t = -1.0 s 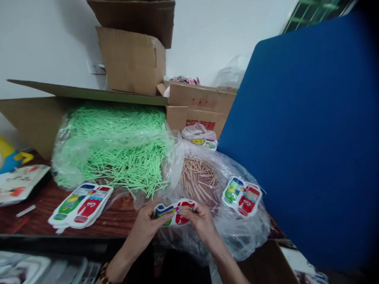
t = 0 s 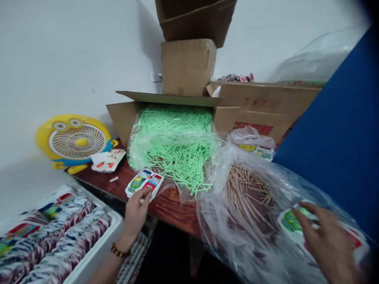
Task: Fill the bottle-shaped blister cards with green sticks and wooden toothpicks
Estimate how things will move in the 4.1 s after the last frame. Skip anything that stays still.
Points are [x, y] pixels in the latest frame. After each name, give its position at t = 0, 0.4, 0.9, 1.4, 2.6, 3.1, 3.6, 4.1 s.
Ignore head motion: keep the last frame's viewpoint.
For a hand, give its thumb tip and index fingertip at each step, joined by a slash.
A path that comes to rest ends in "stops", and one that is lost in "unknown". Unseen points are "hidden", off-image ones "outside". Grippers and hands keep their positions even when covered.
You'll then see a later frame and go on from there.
bottle-shaped green and red blister card: [145, 183] [145, 183] [145, 182] [139, 181] [171, 206] [174, 214] [183, 231] [186, 227]
left hand: [152, 194]/[154, 190] [139, 178]/[136, 175] [140, 176]/[138, 175] [139, 173]/[136, 173] [166, 197]/[169, 194] [172, 202]/[173, 201] [182, 209]/[182, 212] [184, 211]/[183, 217]

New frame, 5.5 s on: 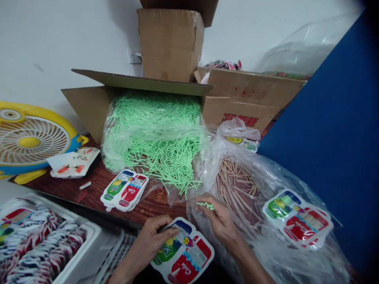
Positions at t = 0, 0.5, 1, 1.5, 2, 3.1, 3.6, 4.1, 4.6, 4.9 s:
bottle-shaped green and red blister card: [182, 252] [181, 256] [187, 255] [194, 250] [202, 230] [209, 226] [208, 220] [202, 218] stops
bunch of green sticks: [205, 205] [204, 202] [205, 198] [204, 205] [199, 201] [202, 209] [200, 204] [194, 205] stops
left hand: [178, 228]/[176, 238] [179, 228]/[173, 240] [184, 224]/[183, 237] [188, 219]/[187, 231] [194, 204]/[196, 207] [201, 203]/[204, 205] [202, 211]/[205, 205] [198, 212]/[199, 204] [199, 211]/[198, 209] [199, 213]/[198, 204]
right hand: [202, 206]/[194, 204] [201, 203]/[195, 203] [205, 193]/[202, 190] [203, 204]/[198, 202] [209, 190]/[199, 183] [216, 205]/[204, 201] [210, 200]/[207, 206] [206, 207]/[208, 209] stops

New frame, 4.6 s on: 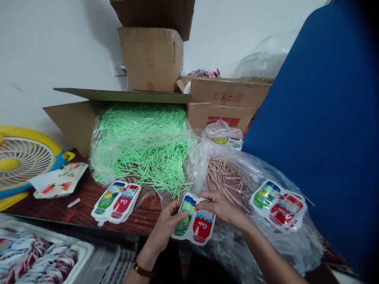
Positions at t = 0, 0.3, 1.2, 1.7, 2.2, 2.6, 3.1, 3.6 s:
bottle-shaped green and red blister card: [194, 219] [192, 218] [193, 219] [195, 221] [197, 216] [196, 215] [196, 213] [199, 209]
left hand: [189, 211]/[189, 209] [189, 212]/[189, 205] [196, 205]/[195, 203] [201, 212]/[196, 207] [199, 209]/[196, 209] [196, 210]/[194, 209] [195, 212]/[193, 212] unknown
right hand: [197, 206]/[199, 208] [194, 205]/[197, 208] [206, 211]/[204, 200] [200, 203]/[201, 206] [202, 200]/[205, 207] [199, 201]/[200, 205] stops

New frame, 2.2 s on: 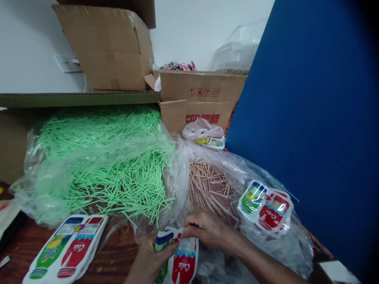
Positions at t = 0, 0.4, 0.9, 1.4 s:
bottle-shaped green and red blister card: [176, 256] [175, 253] [176, 247] [179, 243]

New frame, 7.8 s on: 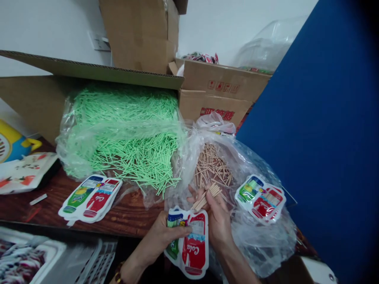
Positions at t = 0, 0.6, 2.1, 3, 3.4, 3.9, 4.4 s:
bottle-shaped green and red blister card: [187, 241] [188, 240] [186, 218] [186, 216] stops
bunch of wooden toothpicks: [206, 197] [214, 202] [196, 211] [196, 209] [196, 207] [194, 206] [198, 207]
left hand: [192, 230]/[193, 221] [194, 231]/[194, 226] [192, 212]/[189, 212] [193, 214]/[192, 211] [193, 213]/[191, 208] [192, 212]/[191, 209] [195, 212]/[193, 211]
right hand: [207, 193]/[206, 190] [214, 196]/[214, 194] [194, 220]/[191, 208] [198, 218]/[194, 208] [195, 215]/[191, 208] [200, 216]/[195, 210] [201, 217]/[197, 205]

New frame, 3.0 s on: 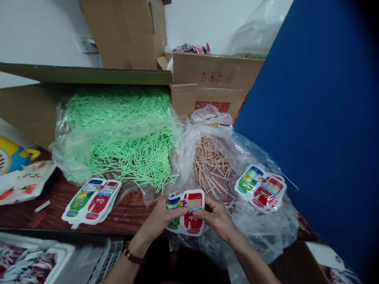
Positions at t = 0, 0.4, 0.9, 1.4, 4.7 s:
bottle-shaped green and red blister card: [185, 211] [186, 209] [184, 209] [186, 208] [265, 185]
bunch of wooden toothpicks: [195, 204] [195, 202] [193, 201] [197, 201] [273, 186]
left hand: [190, 209]/[190, 206] [190, 208]/[188, 203] [189, 207]/[188, 204] [192, 206]/[190, 206] [93, 194]/[92, 188]
right hand: [195, 212]/[192, 202] [192, 210]/[188, 203] [197, 210]/[193, 205] [198, 211]/[194, 200] [209, 150]/[209, 148]

